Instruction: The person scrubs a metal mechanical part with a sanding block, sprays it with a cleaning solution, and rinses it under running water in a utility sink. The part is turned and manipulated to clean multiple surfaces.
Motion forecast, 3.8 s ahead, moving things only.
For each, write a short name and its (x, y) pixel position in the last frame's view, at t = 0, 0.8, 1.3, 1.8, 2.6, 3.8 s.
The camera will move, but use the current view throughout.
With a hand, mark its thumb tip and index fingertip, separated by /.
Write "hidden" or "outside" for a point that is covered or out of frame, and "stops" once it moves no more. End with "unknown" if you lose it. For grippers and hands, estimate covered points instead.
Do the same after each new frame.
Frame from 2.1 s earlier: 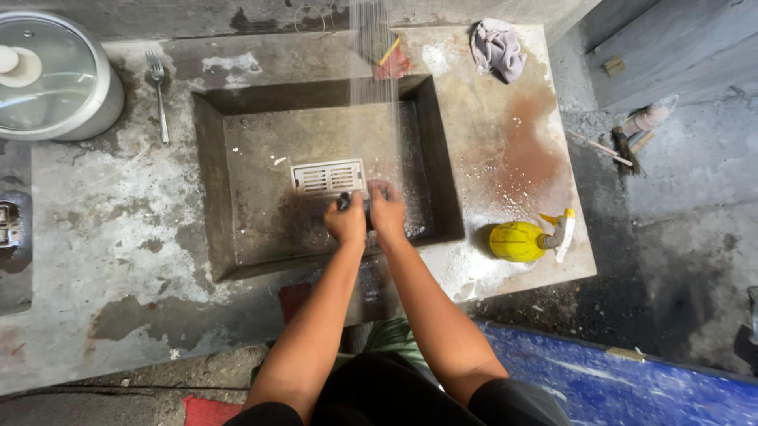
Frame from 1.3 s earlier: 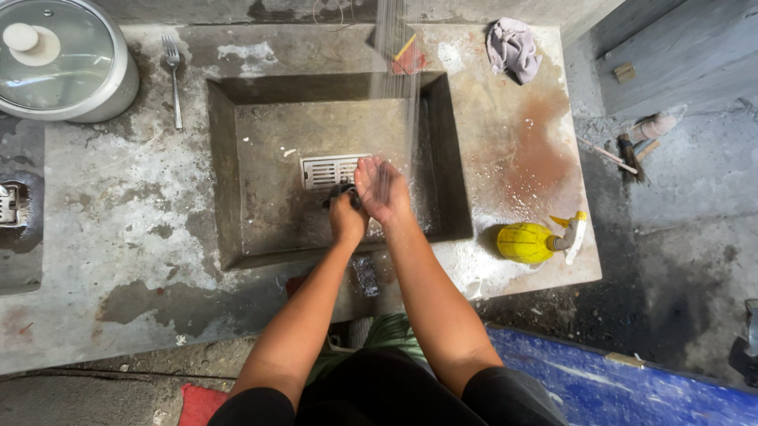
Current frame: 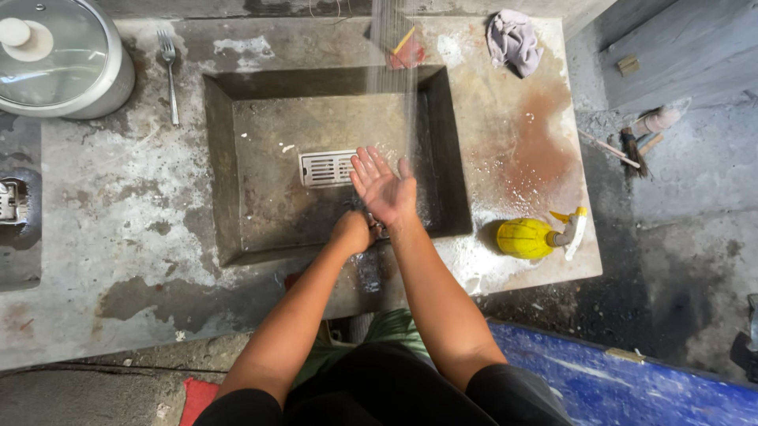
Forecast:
dark metal brake caliper: (368, 227) (370, 206) (364, 207) (373, 209) (377, 204) (236, 255)
left hand: (386, 226)/(374, 227) (363, 178)/(360, 190) (365, 178)/(347, 175) (377, 184)/(360, 189) (394, 192)/(362, 181) (227, 263)/(249, 252)
right hand: (403, 150)/(366, 139) (387, 167)/(376, 168) (381, 175)/(375, 174) (385, 172)/(380, 174) (392, 174)/(382, 173) (261, 250)/(260, 211)

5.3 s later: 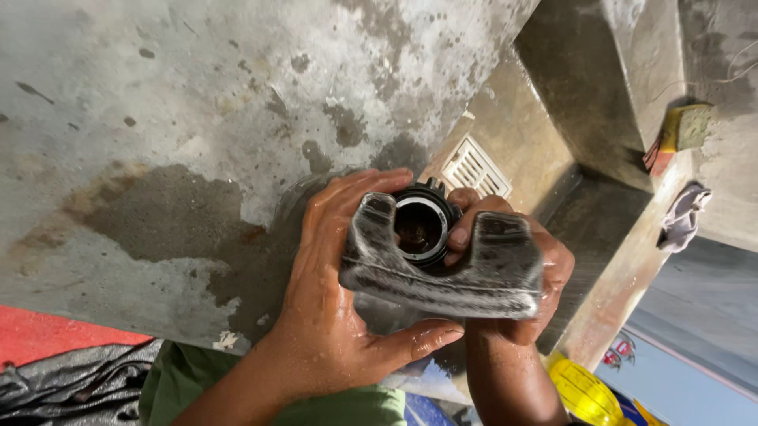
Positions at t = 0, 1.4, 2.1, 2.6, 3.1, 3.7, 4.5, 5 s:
dark metal brake caliper: (436, 248) (414, 250) (409, 241) (380, 285) (369, 300) (416, 277) (488, 278) (475, 277)
left hand: (450, 332)/(390, 187) (449, 330)/(376, 203) (452, 320)/(375, 202) (441, 420)/(307, 220) (405, 408)/(281, 246) (450, 343)/(382, 228) (522, 325)/(527, 257) (495, 312)/(491, 245)
right hand: (542, 298)/(499, 272) (520, 306)/(497, 288) (507, 297)/(485, 286) (485, 355)/(468, 312) (664, 331)/(539, 283) (556, 286)/(520, 279) (504, 276)/(501, 255) (496, 280)/(492, 265)

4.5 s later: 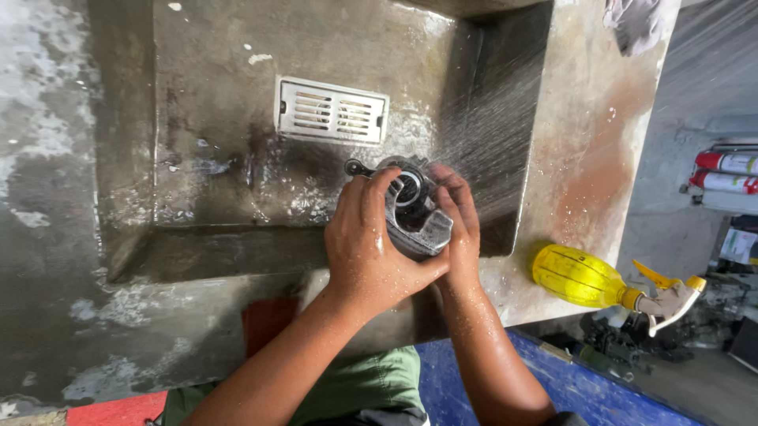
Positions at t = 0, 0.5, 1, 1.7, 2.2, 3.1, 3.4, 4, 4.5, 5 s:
dark metal brake caliper: (409, 206) (407, 210) (382, 207) (362, 198) (353, 207) (350, 212) (350, 213) (360, 216) (370, 209) (374, 211)
left hand: (450, 242)/(398, 171) (437, 236)/(384, 174) (408, 235)/(376, 175) (368, 216)/(347, 162) (363, 225)/(337, 167) (362, 240)/(339, 176) (360, 245)/(336, 179) (370, 245)/(350, 173) (377, 227)/(364, 178) (375, 203)/(367, 195)
right hand: (444, 191)/(437, 170) (440, 200)/(436, 185) (413, 213)/(409, 208) (378, 199)/(381, 198) (371, 208)/(373, 205) (372, 222)/(375, 210) (373, 219)/(376, 207) (387, 217)/(386, 208) (399, 209)/(397, 203) (399, 198)/(401, 195)

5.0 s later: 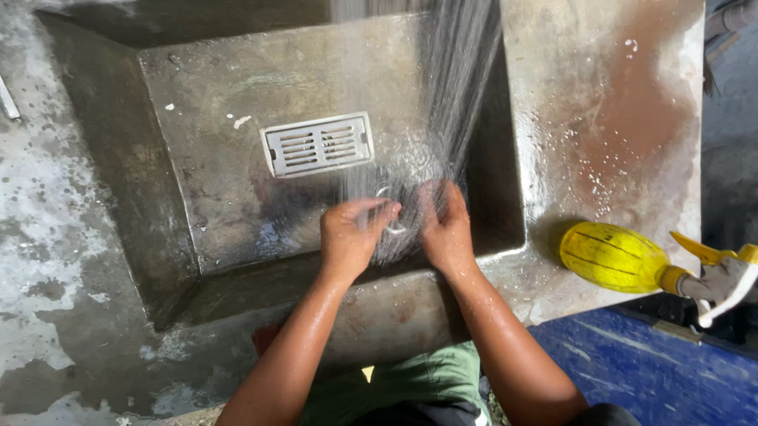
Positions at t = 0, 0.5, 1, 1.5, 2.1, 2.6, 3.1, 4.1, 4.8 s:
dark metal brake caliper: (399, 217) (384, 211) (389, 211) (360, 179) (366, 192) (390, 196) (406, 242) (408, 261) (417, 271)
left hand: (393, 211)/(388, 204) (379, 202)/(379, 201) (386, 192)/(374, 200) (379, 185)/(352, 179) (348, 182)/(338, 169) (362, 210)/(372, 204) (379, 249)/(389, 244) (393, 278)/(378, 250) (399, 282)/(387, 259)
right hand: (423, 198)/(427, 193) (382, 200)/(395, 177) (405, 179)/(410, 174) (376, 213)/(384, 190) (412, 176)/(408, 172) (459, 188)/(438, 158) (436, 241)/(456, 186) unknown

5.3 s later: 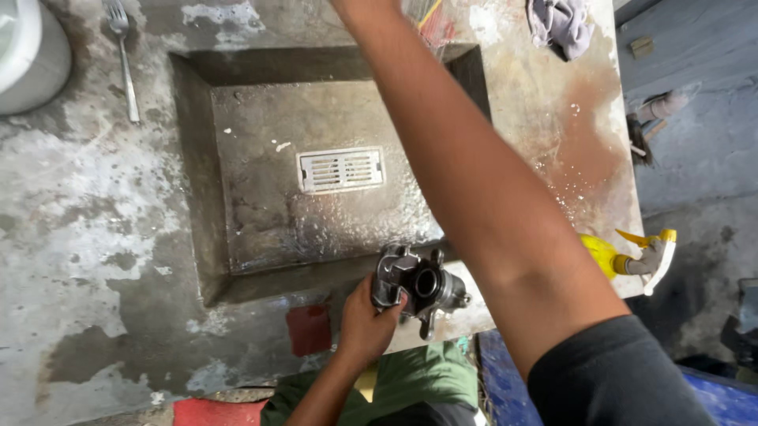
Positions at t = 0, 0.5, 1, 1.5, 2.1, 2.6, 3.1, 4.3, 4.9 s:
dark metal brake caliper: (417, 288) (417, 285) (407, 286) (394, 284) (380, 279) (379, 273) (387, 274) (385, 283) (389, 278)
reddish-brown sandpaper piece: (309, 329) (309, 329) (309, 329) (309, 329) (330, 276) (363, 294) (356, 282) (357, 291) (354, 290)
left hand: (402, 296)/(390, 277) (402, 294)/(391, 277) (385, 299)/(351, 309) (355, 334)/(326, 325) (307, 253)/(298, 253) (345, 308)/(353, 272) (321, 301)/(361, 274) (335, 306)/(363, 281) (342, 300)/(369, 275)
right hand: outside (363, 71)/(370, 52) (421, 205)/(424, 205) (415, 209)/(411, 200) (393, 256)/(396, 237) (389, 255)/(392, 243) (397, 252)/(404, 240) (387, 271)/(396, 251) (394, 264)/(399, 241)

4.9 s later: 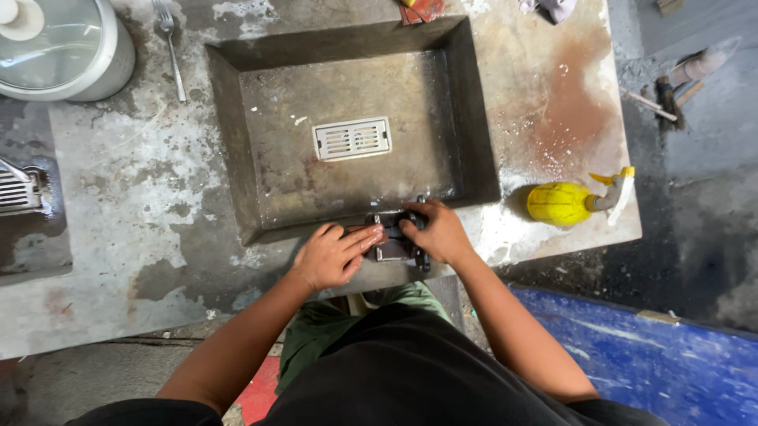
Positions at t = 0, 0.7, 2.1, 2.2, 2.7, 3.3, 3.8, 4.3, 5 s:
dark metal brake caliper: (399, 237) (399, 229) (405, 228) (409, 226) (414, 222) (398, 226) stops
left hand: (358, 256)/(381, 234) (358, 252)/(379, 229) (365, 251)/(387, 226) (365, 250)/(388, 226) (370, 244)/(392, 223) (352, 245)/(382, 228) (361, 252)/(382, 239) (361, 252)/(390, 232) (355, 251)/(384, 235)
right hand: (403, 223)/(408, 204) (403, 220)/(408, 202) (409, 216)/(414, 200) (411, 215)/(415, 200) (416, 209)/(420, 195) (401, 214)/(407, 199) (403, 215)/(405, 198) (405, 212)/(408, 194) (399, 216)/(402, 195)

